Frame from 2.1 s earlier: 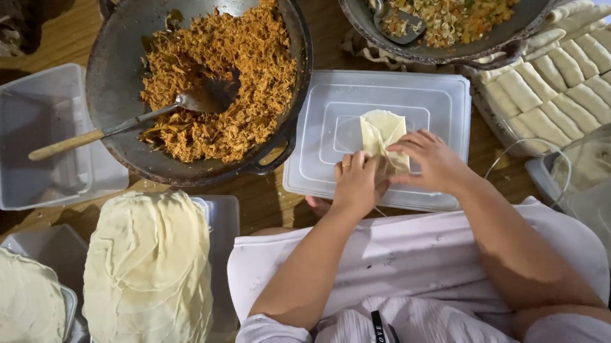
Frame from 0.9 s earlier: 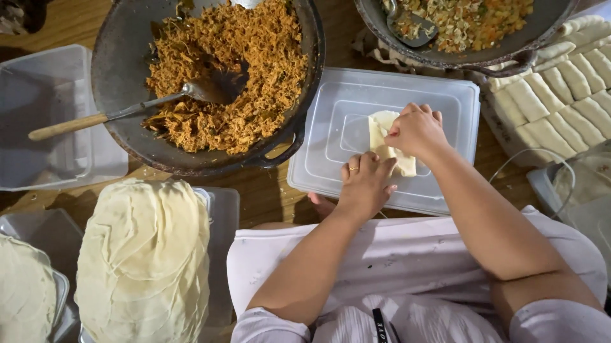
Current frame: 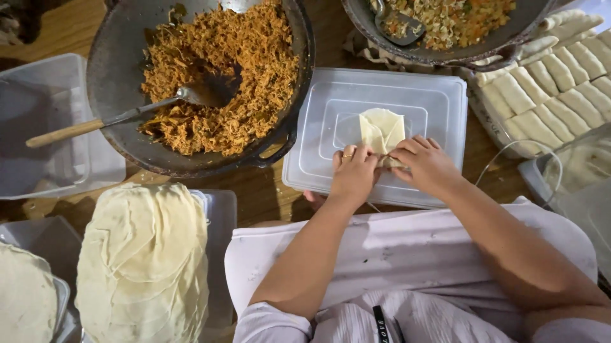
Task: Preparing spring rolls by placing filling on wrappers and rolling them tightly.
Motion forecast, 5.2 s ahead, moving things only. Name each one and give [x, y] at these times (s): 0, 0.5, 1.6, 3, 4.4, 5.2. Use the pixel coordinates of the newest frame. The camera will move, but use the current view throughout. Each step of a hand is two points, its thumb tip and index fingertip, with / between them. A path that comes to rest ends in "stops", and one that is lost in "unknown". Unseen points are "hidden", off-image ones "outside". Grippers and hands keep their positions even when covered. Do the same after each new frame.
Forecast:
folded spring roll: [382, 136] [384, 134] [376, 138] [379, 140] [382, 132] [379, 123]
left hand: [382, 169]/[377, 160] [380, 160]/[373, 154] [368, 150]/[365, 140] [383, 166]/[380, 161] [377, 159]/[374, 148] [366, 133]/[366, 131]
right hand: [394, 172]/[395, 158] [398, 154]/[399, 150] [383, 137]/[384, 133] [392, 174]/[393, 155] [401, 160]/[396, 146] [396, 137]/[388, 123]

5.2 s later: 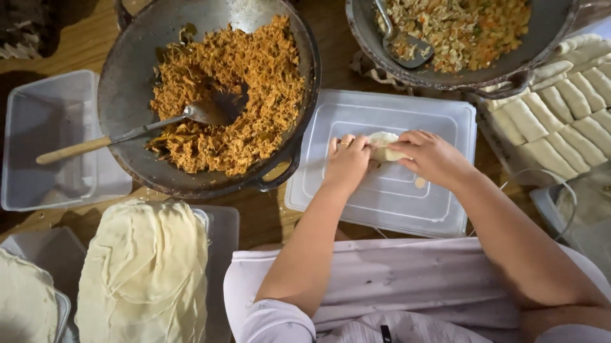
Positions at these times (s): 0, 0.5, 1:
folded spring roll: [385, 147] [389, 130] [391, 150]
left hand: [371, 156]/[371, 154] [373, 143]/[376, 124] [389, 152]/[400, 129]
right hand: [401, 162]/[393, 148] [399, 139]/[398, 124] [395, 134]/[394, 122]

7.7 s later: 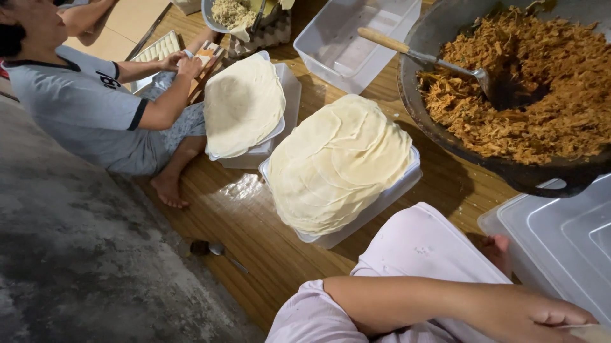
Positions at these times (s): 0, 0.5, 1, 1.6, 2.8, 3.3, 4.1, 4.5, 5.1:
round spring roll wrapper: [587, 334] [595, 331] outside outside outside outside outside outside outside
portion of shredded orange filling: hidden hidden hidden hidden hidden hidden [527, 140] [569, 123] [575, 120]
left hand: [574, 339]/outside [587, 333]/[581, 330] outside outside outside outside outside outside outside

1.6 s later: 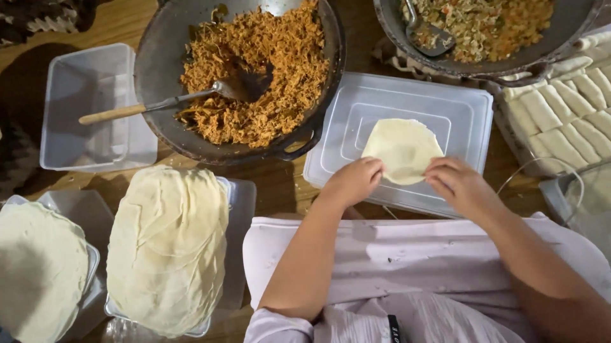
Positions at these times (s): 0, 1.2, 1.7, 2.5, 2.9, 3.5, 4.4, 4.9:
round spring roll wrapper: [402, 150] [379, 136] [380, 138] [374, 145] [370, 182] [373, 183] [397, 157] [397, 157]
portion of shredded orange filling: hidden hidden hidden [253, 135] [249, 117] [255, 110] [383, 163] [390, 169]
left hand: [377, 175]/[381, 173] [356, 182]/[354, 179] [360, 183]/[358, 174] [361, 186]/[356, 170] [360, 189]/[356, 168] [356, 186]/[355, 176] [383, 169]/[379, 156] [387, 174]/[386, 163]
right hand: [430, 183]/[427, 175] [262, 132]/[264, 132] [252, 133]/[254, 128] [255, 137]/[257, 135] [237, 111]/[242, 107] [249, 112]/[253, 105] [390, 168]/[390, 155] [402, 174]/[401, 166]

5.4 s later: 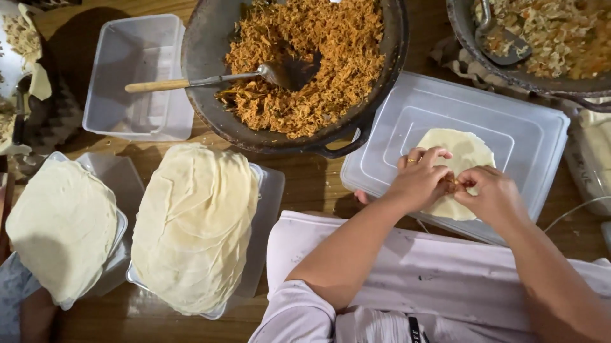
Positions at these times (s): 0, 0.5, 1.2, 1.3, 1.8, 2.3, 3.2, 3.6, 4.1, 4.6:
portion of shredded orange filling: [453, 184] [455, 178] [449, 177] [449, 176] [446, 177] [443, 178] [435, 185] [425, 185] [424, 187] [426, 190]
left hand: [450, 187]/[446, 178] [454, 179]/[451, 171] [458, 174]/[450, 171] [459, 176]/[449, 174] [442, 191]/[438, 163] [433, 192]/[433, 166] [417, 191]/[421, 181] [417, 190]/[409, 176] [418, 190]/[410, 177] [420, 194]/[415, 179]
right hand: [461, 193]/[462, 182] [461, 187]/[467, 176] [462, 187]/[469, 177] [459, 183]/[468, 173] [461, 193]/[460, 180] [455, 191]/[454, 171] [426, 113]/[430, 105] [364, 59]/[362, 57] [363, 67]/[359, 68] [341, 92]/[345, 88]

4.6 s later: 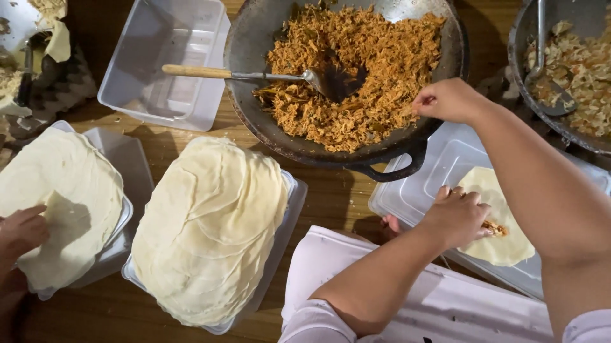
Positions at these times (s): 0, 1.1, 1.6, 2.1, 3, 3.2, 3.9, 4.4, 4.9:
portion of shredded orange filling: [494, 229] [487, 225] [486, 224] [494, 228] [523, 224] [523, 224] [523, 224] [523, 224] [516, 222]
small pinch of shredded orange filling: hidden [393, 126] [391, 132] [429, 123] [521, 221] [526, 220] [562, 219] [525, 226] [518, 226]
left hand: [487, 232]/[480, 215] [487, 230]/[475, 218] [488, 229]/[475, 218] [487, 226]/[481, 208] [513, 230]/[510, 215] [534, 230]/[524, 219] [526, 199]/[518, 193] [408, 135]/[405, 134] [476, 147]/[470, 146]
right hand: [418, 112]/[419, 109] [396, 132]/[399, 129] [396, 138]/[398, 134] [433, 125]/[428, 114] [537, 236]/[538, 226] [535, 233]/[536, 223] [565, 219]/[559, 217] [531, 229]/[530, 229] [517, 235]/[518, 219]

